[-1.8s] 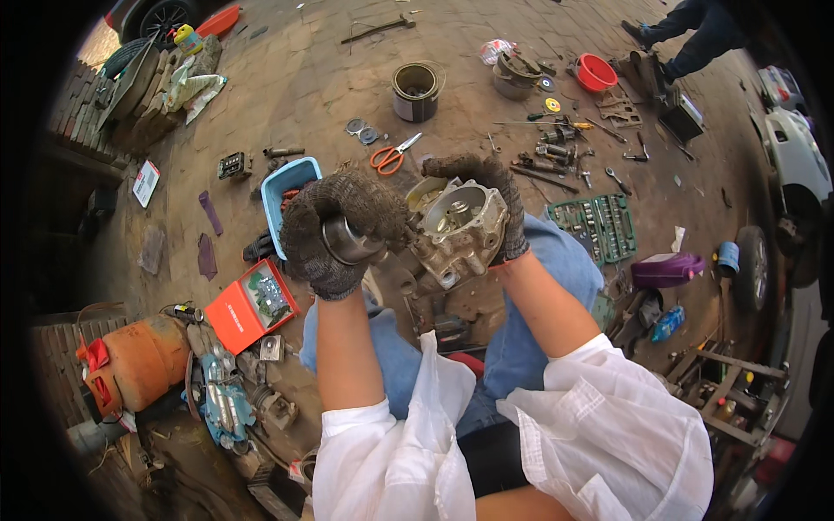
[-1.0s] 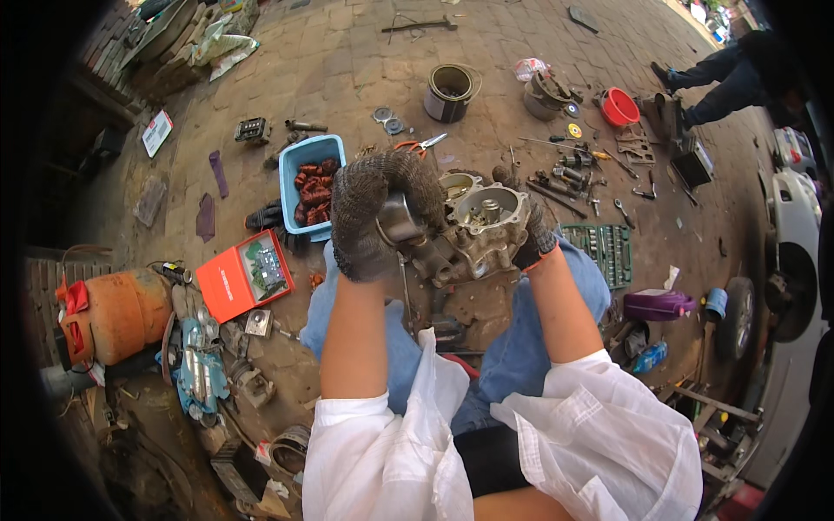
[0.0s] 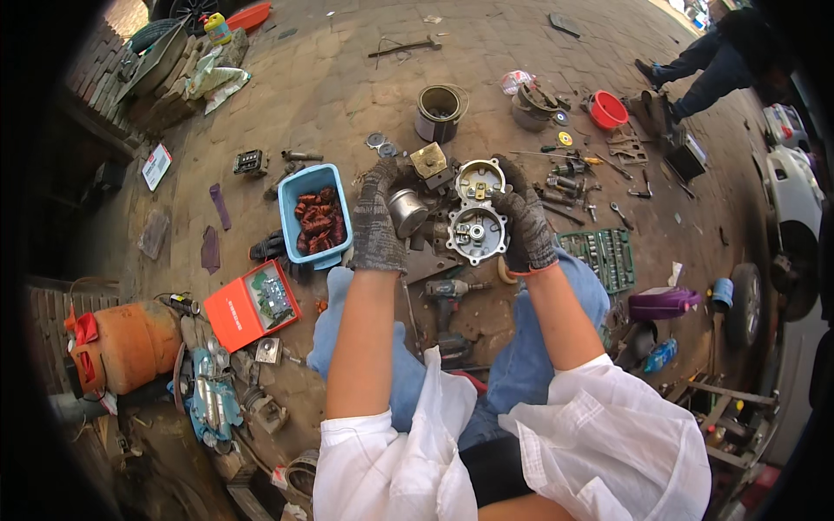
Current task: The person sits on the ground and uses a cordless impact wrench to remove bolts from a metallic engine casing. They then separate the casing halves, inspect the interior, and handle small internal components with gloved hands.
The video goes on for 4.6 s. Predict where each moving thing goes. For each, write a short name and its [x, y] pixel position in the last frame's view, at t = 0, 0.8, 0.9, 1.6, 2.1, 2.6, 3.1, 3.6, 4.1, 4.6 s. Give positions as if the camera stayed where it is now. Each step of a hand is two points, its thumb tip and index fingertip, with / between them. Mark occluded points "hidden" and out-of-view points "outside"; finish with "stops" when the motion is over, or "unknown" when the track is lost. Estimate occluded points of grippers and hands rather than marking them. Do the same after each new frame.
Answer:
metal engine casing with pressure gauge: [456, 206] [494, 217] [494, 206] [483, 218] [470, 216] [451, 221] [447, 214] [464, 194] [474, 202] [467, 212]
left hand: [383, 166]/[403, 158] [450, 201]/[456, 179] [482, 217]/[467, 176] [474, 223]/[445, 193] [446, 202]/[428, 183] [418, 179]/[421, 162] [395, 177]/[395, 166] [436, 203]/[417, 177] [460, 215]/[434, 158] [442, 210]/[420, 164]
right hand: [495, 195]/[498, 162] [524, 198]/[505, 195] [524, 194]/[505, 193] [509, 200]/[486, 196] [497, 198]/[477, 191] [479, 198]/[470, 198] [473, 197]/[472, 189] [476, 208]/[493, 173] [494, 191]/[504, 173] [491, 193]/[499, 173]

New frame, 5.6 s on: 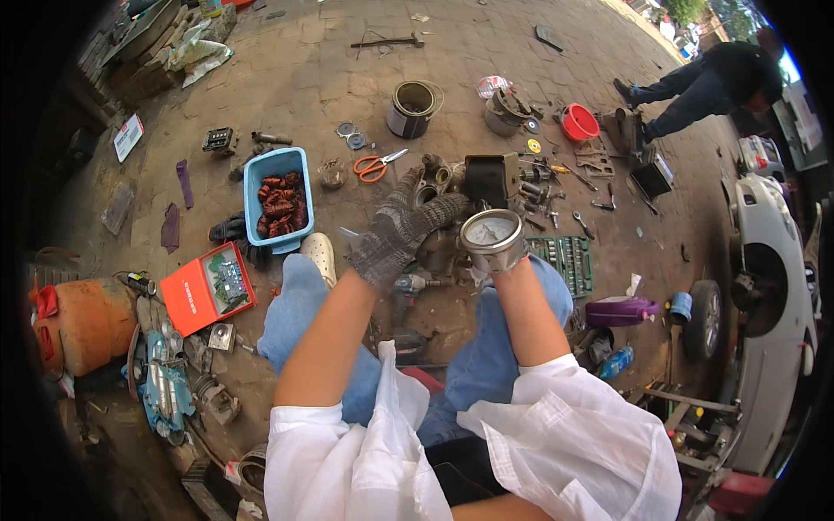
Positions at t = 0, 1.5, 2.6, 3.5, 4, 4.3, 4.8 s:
metal engine casing with pressure gauge: [477, 208] [385, 231] [391, 237] [365, 238] [363, 257] [361, 261] [368, 261]
left hand: [460, 199]/[457, 175] [352, 228]/[371, 222] [369, 248]/[363, 239] [350, 251]/[354, 246] [344, 256]/[348, 256] [335, 258]/[347, 258] [340, 262]/[343, 259]
right hand: [498, 189]/[462, 180] [396, 210]/[398, 206] [372, 264]/[385, 235] [528, 251]/[529, 247] [548, 280]/[549, 275] [550, 274]/[549, 274] [550, 253]/[549, 252]

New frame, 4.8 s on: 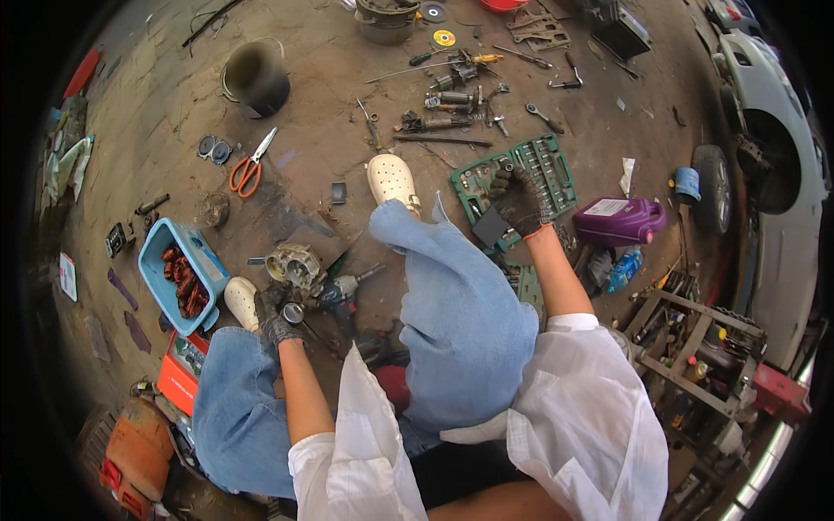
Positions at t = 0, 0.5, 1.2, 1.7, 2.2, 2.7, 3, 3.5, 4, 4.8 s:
metal engine casing with pressure gauge: [296, 274] [308, 261] [307, 257] [301, 251] [326, 239] [297, 265] [303, 250] [281, 271] [281, 277] [278, 279]
small steel socket: [504, 167] [308, 212] hidden hidden hidden hidden hidden hidden hidden hidden
left hand: [268, 293]/[271, 287] [282, 283]/[288, 274] [298, 269]/[292, 260] [292, 279]/[294, 263] [320, 257]/[309, 236] [278, 281]/[280, 272] [282, 262]/[290, 249] [261, 289]/[268, 280] [261, 297]/[266, 291] [259, 301]/[265, 293]
right hand: [505, 176]/[503, 176] [306, 211]/[306, 201] [275, 289]/[275, 275] [286, 275]/[280, 264] [284, 285]/[280, 281] [239, 244]/[238, 226] [239, 97]/[249, 72] [544, 199]/[553, 196] [534, 213]/[533, 205] [515, 195]/[521, 196]

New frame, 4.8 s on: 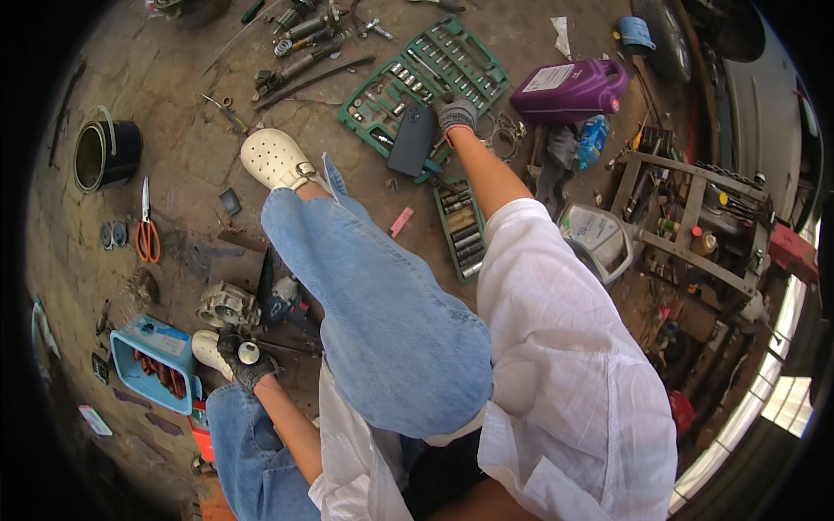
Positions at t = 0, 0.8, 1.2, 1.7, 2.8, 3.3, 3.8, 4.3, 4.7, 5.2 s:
metal engine casing with pressure gauge: [229, 310] [236, 298] [247, 272] [236, 272] [222, 288] [225, 276] [221, 291] [226, 283] [221, 289] [229, 274]
small steel socket: hidden [415, 93] [200, 230] [179, 417] hidden hidden hidden hidden hidden hidden
left hand: [224, 342]/[226, 330] [229, 329]/[229, 314] [234, 310]/[234, 291] [236, 297]/[233, 296] [237, 307]/[233, 296] [247, 295]/[237, 286] [235, 311]/[232, 299] [239, 302]/[235, 290] [237, 307]/[233, 296] [238, 297]/[249, 283]
right hand: [434, 101]/[442, 99] [421, 89]/[412, 93] [190, 229]/[185, 230] [186, 416]/[172, 416] [228, 322]/[225, 308] [232, 325]/[226, 311] [230, 317]/[226, 301] [233, 320]/[226, 306] [231, 314]/[224, 300] [232, 274]/[233, 268]

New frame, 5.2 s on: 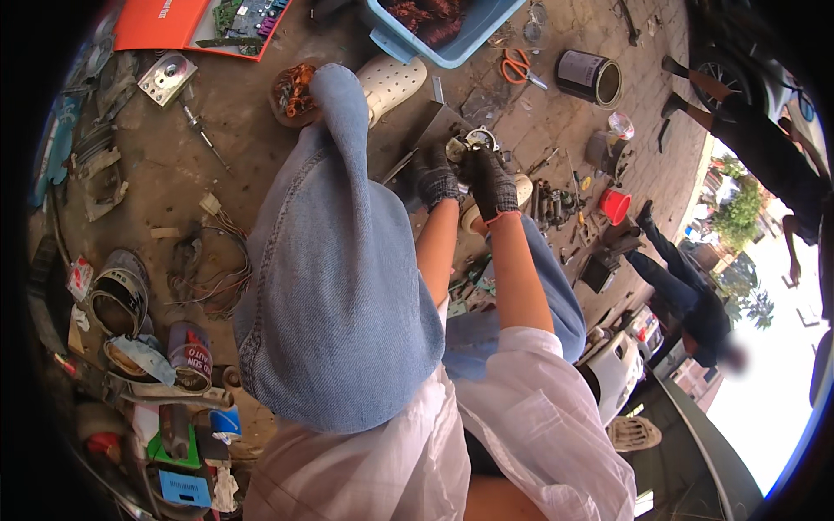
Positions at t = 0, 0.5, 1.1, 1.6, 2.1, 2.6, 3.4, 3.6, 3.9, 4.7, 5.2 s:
metal engine casing with pressure gauge: [468, 147] [484, 160] [492, 168] [493, 168] [494, 167] [494, 167] [489, 168] [483, 166] [472, 170] [435, 124] [425, 120]
small steel socket: hidden hidden [493, 190] [494, 192] hidden hidden [510, 203] [572, 247] [618, 377] hidden hidden
left hand: [442, 145]/[431, 146] [489, 166]/[474, 156] [489, 174]/[486, 158] [493, 176]/[488, 161] [494, 175]/[488, 160] [492, 175]/[487, 159] [492, 179]/[485, 160] [488, 173]/[481, 154] [476, 159]/[472, 137] [396, 153]/[382, 130] [384, 153]/[371, 130]
right hand: [473, 156]/[469, 151] [499, 185]/[497, 186] [499, 196]/[497, 193] [496, 199]/[496, 193] [491, 199]/[499, 193] [493, 196]/[499, 193] [507, 213]/[520, 207] [570, 256]/[576, 254] [612, 377]/[618, 371] [475, 276]/[471, 281] [489, 267]/[486, 272]

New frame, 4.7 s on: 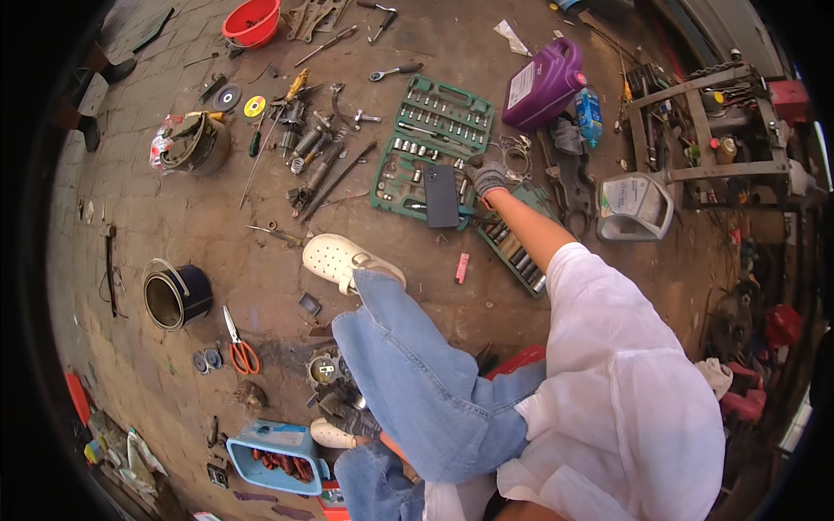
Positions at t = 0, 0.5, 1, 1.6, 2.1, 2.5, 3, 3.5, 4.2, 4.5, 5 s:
metal engine casing with pressure gauge: [331, 374] [335, 375] [333, 379] [333, 378] [335, 376] [339, 375] [345, 365] [334, 356] [325, 369] [324, 365] [323, 362]
small steel socket: hidden hidden hidden hidden hidden [393, 170] [312, 300] [321, 435] [341, 351] hidden hidden
left hand: [371, 413]/[362, 414] [375, 415]/[367, 417] [372, 414]/[364, 416] [382, 419]/[372, 421] [380, 417]/[370, 420] [367, 407]/[357, 409] [338, 382]/[326, 384] [337, 365]/[327, 369] [334, 376]/[328, 372] [336, 373]/[328, 369] [335, 367]/[328, 366]
right hand: [464, 170]/[474, 165] [443, 162]/[454, 154] [436, 161]/[444, 150] [427, 159]/[438, 142] [423, 156]/[434, 146] [397, 178]/[393, 170] [330, 308]/[302, 286] [332, 439]/[314, 431] [343, 355]/[340, 341] [343, 353]/[343, 340] [344, 362]/[335, 355]

